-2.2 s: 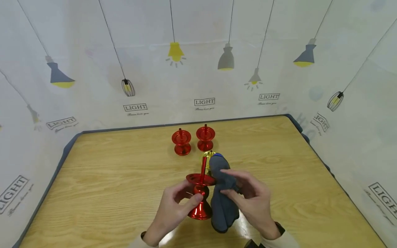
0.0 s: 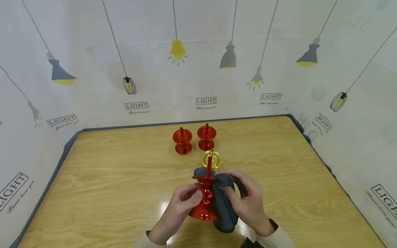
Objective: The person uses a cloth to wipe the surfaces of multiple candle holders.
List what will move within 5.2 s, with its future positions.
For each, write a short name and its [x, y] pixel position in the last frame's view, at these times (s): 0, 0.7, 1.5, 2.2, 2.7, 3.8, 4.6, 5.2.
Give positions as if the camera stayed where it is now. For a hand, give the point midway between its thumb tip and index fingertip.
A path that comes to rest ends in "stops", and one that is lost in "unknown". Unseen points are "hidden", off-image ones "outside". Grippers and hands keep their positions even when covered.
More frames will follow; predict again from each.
dark blue-gray cloth: [224, 200] [224, 198] [214, 195] [217, 186] [216, 191] [221, 188] [219, 190] [215, 193]
right hand: [220, 175] [216, 179] [209, 178] [213, 176] [215, 181] [218, 172] [216, 173] [214, 171]

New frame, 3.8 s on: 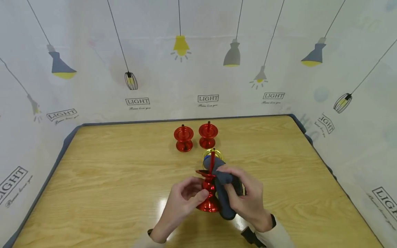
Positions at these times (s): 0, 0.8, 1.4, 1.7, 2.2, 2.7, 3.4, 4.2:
red metal candle holder: [209, 187] [208, 188] [202, 189] [206, 186] [204, 188] [203, 184] [206, 188] [193, 181]
left hand: [209, 184] [208, 183] [206, 181] [207, 180] [207, 181] [206, 181] [207, 182] [197, 174]
right hand: [220, 172] [218, 173] [217, 171] [217, 168] [216, 171] [214, 169] [218, 171] [229, 165]

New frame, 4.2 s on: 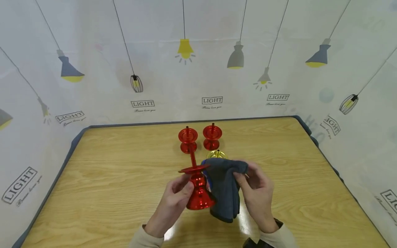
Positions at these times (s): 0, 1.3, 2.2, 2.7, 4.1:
red metal candle holder: [198, 182] [207, 181] [205, 180] [204, 187] [205, 178]
dark blue-gray cloth: [224, 188] [224, 208] [220, 207] [224, 211] [218, 205]
right hand: [233, 167] [220, 179] [218, 179] [219, 181] [218, 176]

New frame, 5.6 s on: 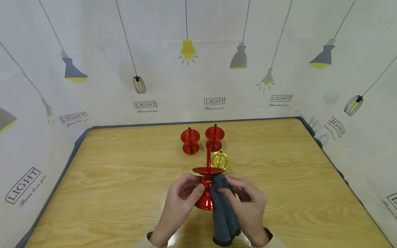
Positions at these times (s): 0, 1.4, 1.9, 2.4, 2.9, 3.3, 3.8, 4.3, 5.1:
red metal candle holder: [207, 182] [204, 187] [206, 183] [202, 182] [203, 183] [200, 186] [200, 188] [201, 187] [203, 186]
left hand: [206, 179] [207, 181] [207, 181] [199, 174] [205, 179] [199, 181] [200, 180] [205, 183] [206, 182]

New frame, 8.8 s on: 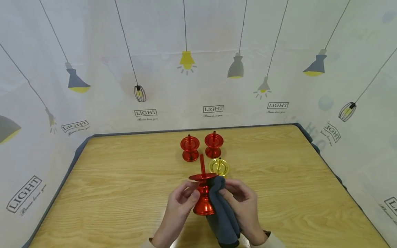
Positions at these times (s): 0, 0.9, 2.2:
red metal candle holder: [203, 189] [203, 189] [204, 198]
dark blue-gray cloth: [223, 212] [223, 212] [224, 221]
right hand: [220, 182] [219, 185] [222, 191]

